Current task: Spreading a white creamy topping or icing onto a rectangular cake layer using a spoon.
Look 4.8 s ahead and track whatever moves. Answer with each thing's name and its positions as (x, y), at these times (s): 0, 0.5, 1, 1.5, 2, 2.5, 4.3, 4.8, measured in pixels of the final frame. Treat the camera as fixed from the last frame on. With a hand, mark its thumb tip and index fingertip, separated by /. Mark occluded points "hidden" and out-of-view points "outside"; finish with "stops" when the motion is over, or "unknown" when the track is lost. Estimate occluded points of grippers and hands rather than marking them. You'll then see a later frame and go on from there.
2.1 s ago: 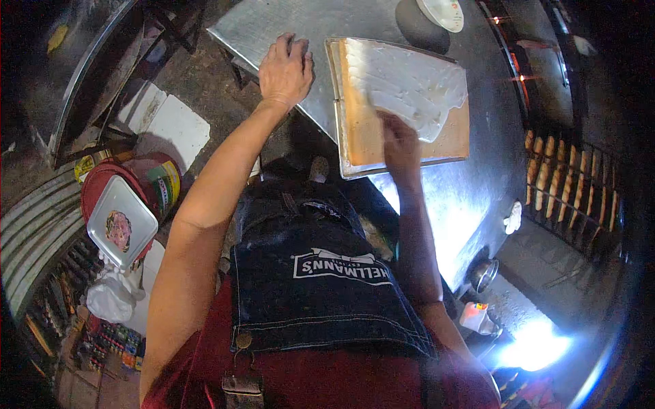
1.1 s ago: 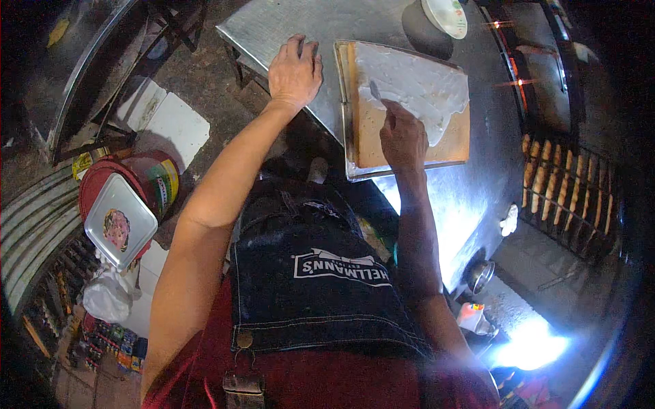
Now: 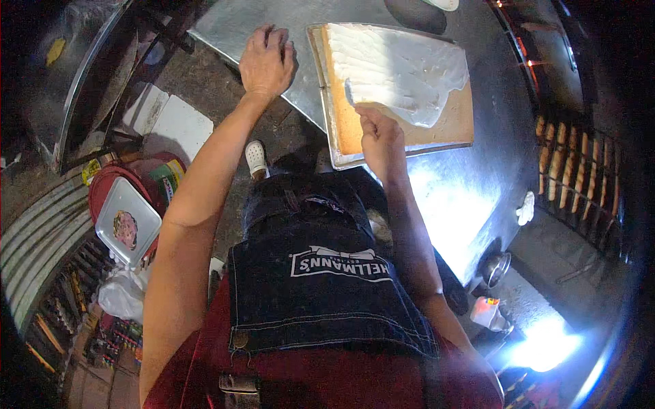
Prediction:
metal spoon: (352, 100) (359, 91) (358, 93) (419, 121) (360, 116) (367, 106) (398, 125) (382, 119)
right hand: (368, 119)/(362, 111) (373, 110)/(367, 101) (369, 119)/(363, 103) (429, 137)/(423, 128) (374, 133)/(367, 125) (380, 121)/(375, 112) (411, 144)/(405, 134) (392, 132)/(388, 122)

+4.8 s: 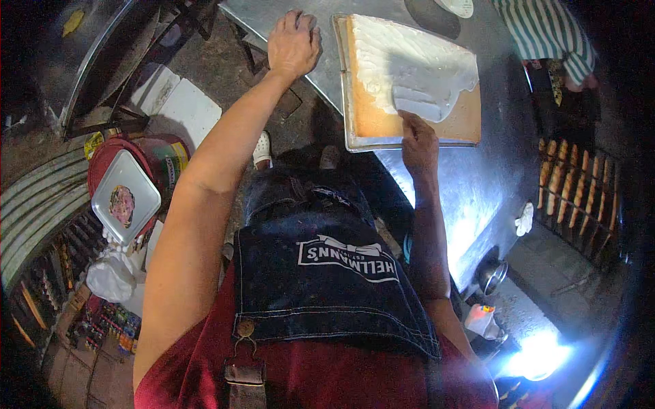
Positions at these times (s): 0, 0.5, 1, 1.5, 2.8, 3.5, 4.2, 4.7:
metal spoon: (397, 108) (381, 109) (387, 115) (449, 117) (384, 96) (363, 91) (374, 64) (414, 71)
tray with rectangular iced cake: (409, 85) (409, 85) (409, 85) (409, 86) (406, 65) stops
left hand: (319, 30)/(310, 18) (320, 32)/(314, 19) (318, 31)/(312, 20) (327, 126)/(329, 134) (232, 189)/(231, 192) (236, 193)/(233, 195) (232, 173)/(233, 173) (235, 184)/(235, 186)
right hand: (406, 121)/(402, 113) (391, 129)/(386, 117) (405, 133)/(400, 124) (460, 132)/(455, 122) (407, 104)/(400, 98) (388, 99)/(378, 93) (400, 80)/(386, 71) (429, 84)/(421, 78)

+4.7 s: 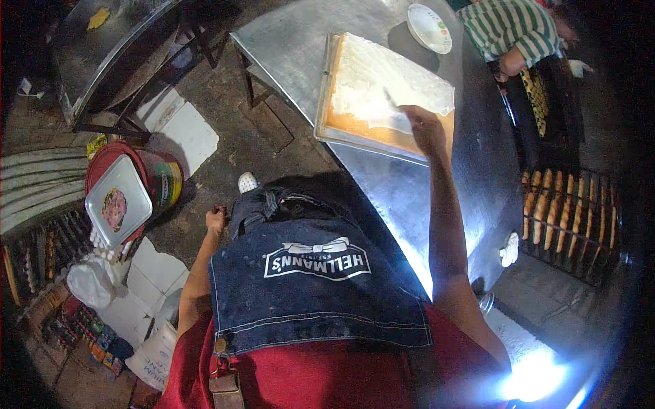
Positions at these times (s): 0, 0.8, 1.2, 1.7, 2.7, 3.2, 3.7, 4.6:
metal spoon: (393, 103) (375, 89) (362, 100) (368, 111) (403, 115) (357, 131) (360, 128) (389, 130)
left hand: (223, 206)/(223, 209) (219, 204)/(220, 206) (219, 205)/(220, 207) (228, 201)/(227, 203) (222, 195)/(222, 197) (229, 197)/(230, 195) (222, 204)/(221, 205) (224, 197)/(225, 196)
right hand: (407, 114)/(400, 109) (389, 98)/(384, 96) (382, 112)/(372, 106) (382, 123)/(375, 119) (415, 129)/(409, 122) (371, 148)/(367, 138) (373, 141)/(368, 135) (393, 148)/(388, 136)

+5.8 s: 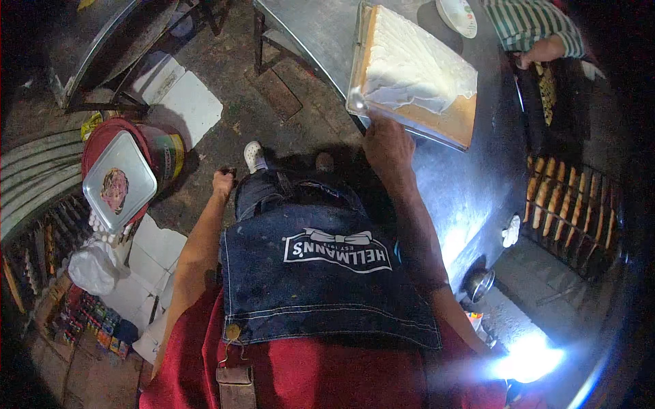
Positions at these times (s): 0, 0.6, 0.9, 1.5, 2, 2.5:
metal spoon: (362, 106) (365, 106) (430, 103) (402, 115) (390, 118) (443, 125)
left hand: (231, 173)/(231, 170) (232, 167)/(233, 166) (234, 161)/(235, 160) (255, 147)/(258, 146) (332, 109)/(332, 110) (320, 108)/(320, 111)
right hand: (378, 124)/(371, 113) (386, 120)/(382, 112) (436, 119)/(430, 110) (407, 140)/(405, 127) (391, 145)/(393, 129) (438, 140)/(438, 137)

